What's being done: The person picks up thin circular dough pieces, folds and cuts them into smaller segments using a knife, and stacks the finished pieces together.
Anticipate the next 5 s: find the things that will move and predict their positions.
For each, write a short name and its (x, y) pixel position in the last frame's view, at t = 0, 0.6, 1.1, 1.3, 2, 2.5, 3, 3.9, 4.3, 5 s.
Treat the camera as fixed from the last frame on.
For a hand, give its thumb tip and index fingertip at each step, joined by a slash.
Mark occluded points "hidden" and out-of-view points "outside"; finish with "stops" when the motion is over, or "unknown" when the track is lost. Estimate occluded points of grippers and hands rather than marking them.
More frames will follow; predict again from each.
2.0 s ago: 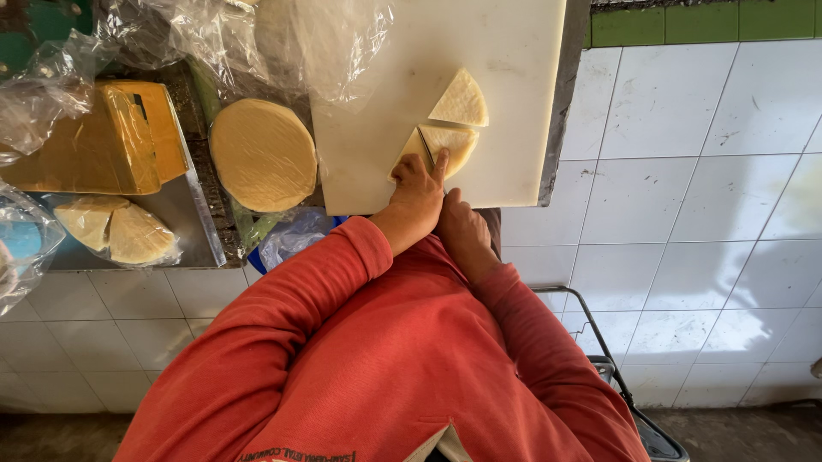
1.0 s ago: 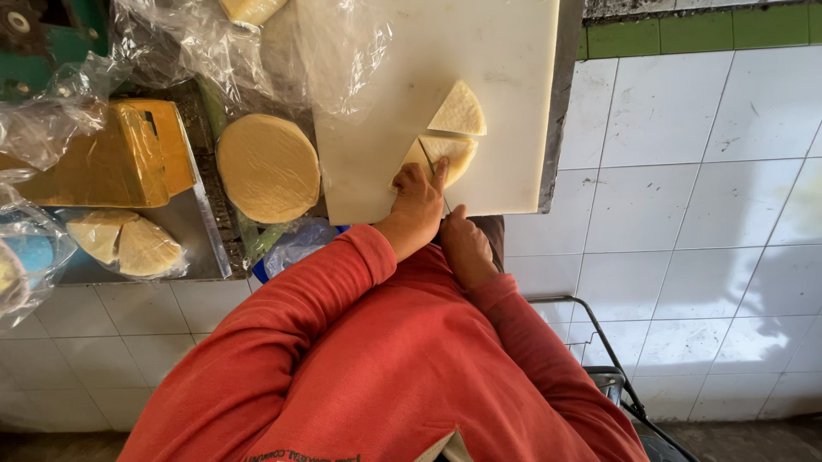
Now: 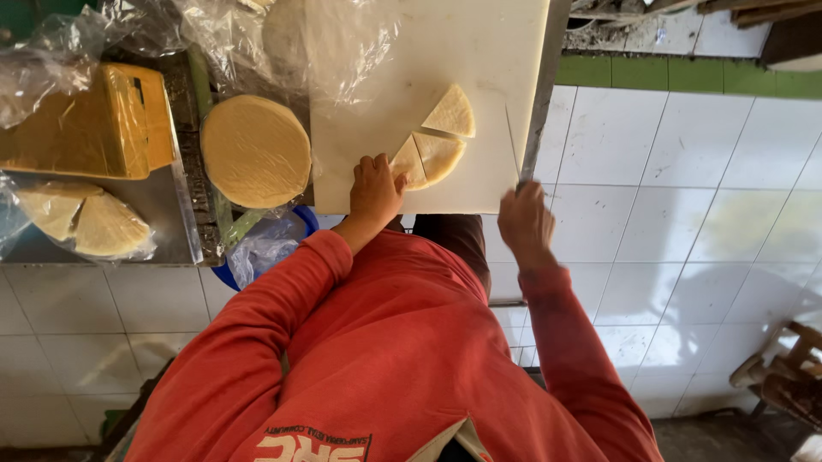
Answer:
kitchen knife: (516, 164) (481, 66) (497, 65) stops
wedge of layered dough: (407, 164) (405, 169) (406, 172) (409, 180) (436, 170) (437, 170) (439, 173) (436, 178) (445, 177) (450, 174)
left hand: (405, 179)/(384, 158) (403, 180)/(383, 169) (406, 177)/(396, 171) (410, 182)/(402, 177) (438, 160)/(435, 162) (438, 161)/(435, 163) (439, 160)/(423, 160) stops
right hand: (509, 191)/(522, 189) (486, 107)/(504, 88) (507, 160)/(521, 149) (461, 192)/(452, 202) (450, 154)/(460, 144) (451, 151)/(465, 142) (445, 152)/(466, 148) (437, 153)/(464, 149) (457, 115)/(482, 90) (453, 117)/(470, 99)

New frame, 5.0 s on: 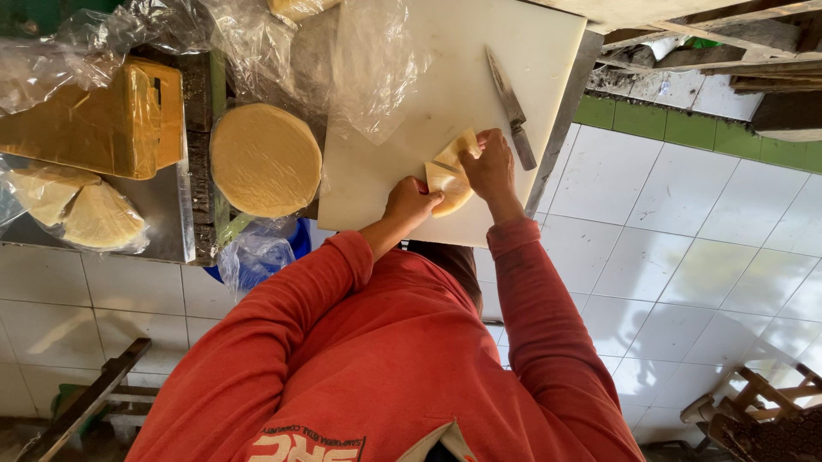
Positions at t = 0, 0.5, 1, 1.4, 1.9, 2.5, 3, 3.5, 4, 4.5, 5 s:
wedge of layered dough: (448, 203) (443, 205) (439, 214) (438, 218) (437, 218) (433, 221) (432, 225) (447, 215) (464, 349) (444, 248) (420, 157)
wedge of layered dough: (444, 181) (439, 181) (439, 188) (440, 194) (440, 203) (434, 205) (435, 211) (450, 202) (465, 310) (448, 234) (425, 152)
wedge of layered dough: (460, 150) (471, 176) (448, 194) (447, 193) (441, 191) (431, 194) (435, 199) (450, 199) (462, 307) (448, 232) (425, 151)
left hand: (442, 193)/(427, 194) (443, 193)/(432, 193) (430, 194)/(430, 193) (429, 186)/(432, 194) (439, 199)/(428, 193) (434, 204)/(425, 196) (433, 210)/(421, 194) (432, 211)/(444, 175) (465, 283)/(473, 227) (463, 213)/(435, 186) (357, 146)/(354, 104)
right hand: (461, 152)/(480, 138) (473, 177)/(482, 169) (451, 196)/(458, 190) (444, 198)/(464, 201) (443, 209)/(450, 174) (437, 219)/(445, 187) (431, 219)/(450, 185) (443, 210)/(473, 180) (610, 227)/(505, 207) (469, 239)/(449, 198) (448, 143)/(433, 135)

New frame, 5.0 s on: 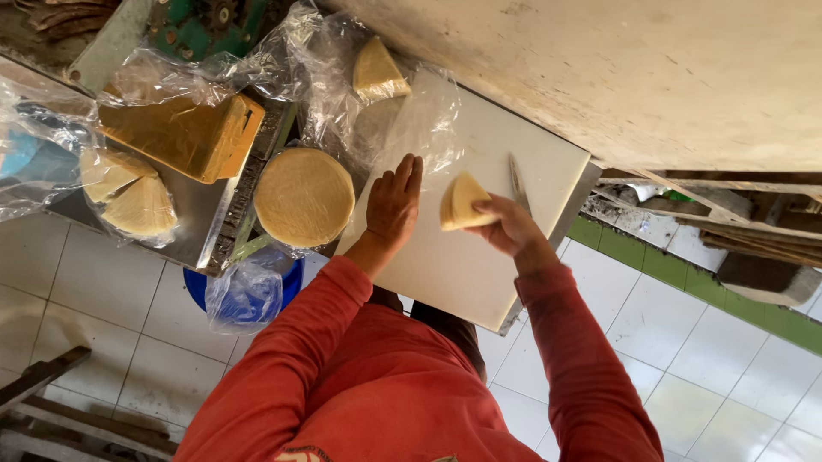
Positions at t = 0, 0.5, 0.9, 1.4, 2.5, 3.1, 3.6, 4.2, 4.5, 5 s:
wedge of layered dough: (465, 205) (412, 164) (375, 129) (358, 103) (363, 102) (360, 81) (373, 101) (373, 101) (388, 102) (408, 184)
wedge of layered dough: (465, 204) (412, 164) (375, 129) (358, 103) (363, 102) (360, 81) (373, 101) (373, 101) (388, 102) (408, 184)
wedge of layered dough: (465, 203) (412, 164) (375, 129) (358, 103) (363, 102) (360, 81) (373, 101) (373, 101) (387, 100) (408, 184)
stack of dough wedges: (379, 73) (379, 73) (379, 73) (379, 73) (379, 73) (379, 73) (379, 73) (379, 73) (415, 75) (445, 148)
clear plastic sheet: (414, 122) (414, 122) (414, 122) (414, 122) (414, 122) (414, 122) (414, 122) (426, 137) (414, 121) (453, 196)
left hand: (407, 188)/(417, 156) (397, 183)/(411, 148) (405, 194)/(429, 163) (403, 191)/(422, 160) (400, 186)/(421, 155) (372, 192)/(397, 165) (366, 210)/(365, 174) (379, 134)/(381, 141) (336, 129)/(380, 128) (359, 158)/(401, 144)
right hand: (479, 203)/(464, 196) (426, 164)/(411, 160) (388, 124)/(375, 121) (355, 95)/(360, 92) (366, 101)/(367, 91) (364, 83)/(368, 81) (431, 187)/(438, 187) (427, 133)/(433, 148) (418, 113)/(426, 127) (467, 215)/(479, 227)

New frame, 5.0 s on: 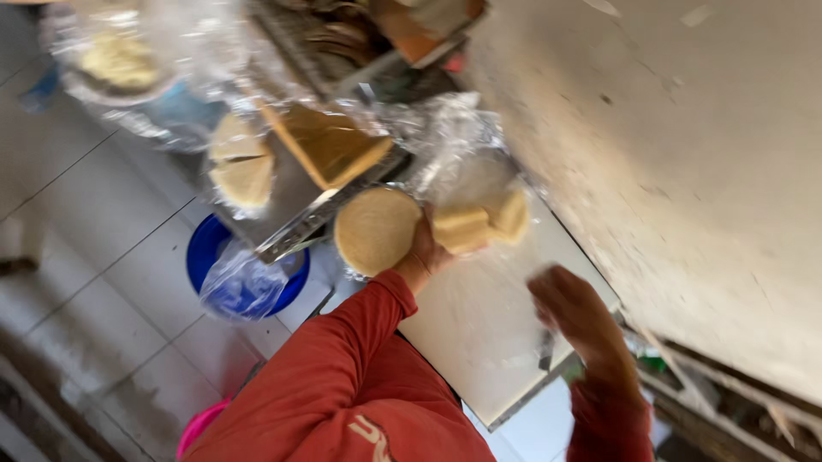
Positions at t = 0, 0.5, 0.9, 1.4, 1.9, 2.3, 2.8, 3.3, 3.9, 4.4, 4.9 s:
wedge of layered dough: (461, 228) (455, 331) (462, 383) (478, 353) (499, 383) (456, 392) (327, 375) (192, 278) (215, 229) (241, 177) (241, 177)
wedge of layered dough: (461, 228) (455, 331) (462, 383) (478, 353) (499, 383) (456, 392) (327, 375) (192, 278) (215, 229) (241, 177) (241, 177)
wedge of layered dough: (461, 228) (452, 330) (459, 382) (478, 353) (499, 383) (456, 392) (327, 375) (192, 278) (215, 229) (241, 177) (241, 177)
stack of dough wedges: (510, 216) (474, 290) (473, 337) (488, 300) (507, 323) (450, 333) (309, 339) (169, 247) (199, 184) (220, 142) (220, 142)
clear plastic sheet: (495, 257) (503, 338) (520, 374) (545, 355) (504, 359) (450, 363) (318, 366) (187, 267) (212, 210) (231, 161) (231, 161)
left hand: (436, 188)/(472, 194) (445, 279)/(476, 294) (445, 345)/(485, 329) (468, 334)/(492, 290) (504, 362)/(504, 284) (464, 325)/(443, 278) (317, 313)/(349, 300) (188, 223)/(198, 211) (202, 175)/(163, 163) (269, 202)/(225, 162) (269, 185)/(209, 149)
right hand: (533, 280)/(535, 294) (573, 358)/(591, 362) (601, 359)/(612, 369) (659, 331)/(667, 306) (563, 333)/(544, 293) (484, 359)/(473, 311) (382, 351)/(397, 309) (460, 372)/(479, 342) (475, 379)/(497, 353) stops

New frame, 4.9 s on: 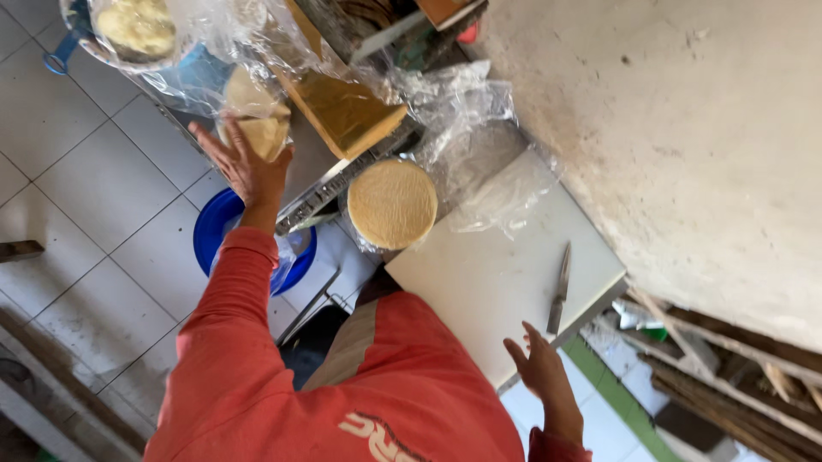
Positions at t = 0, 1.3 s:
left hand: (289, 151)/(229, 110) (388, 274)/(378, 242)
right hand: (505, 340)/(526, 322) (524, 340)/(529, 345)

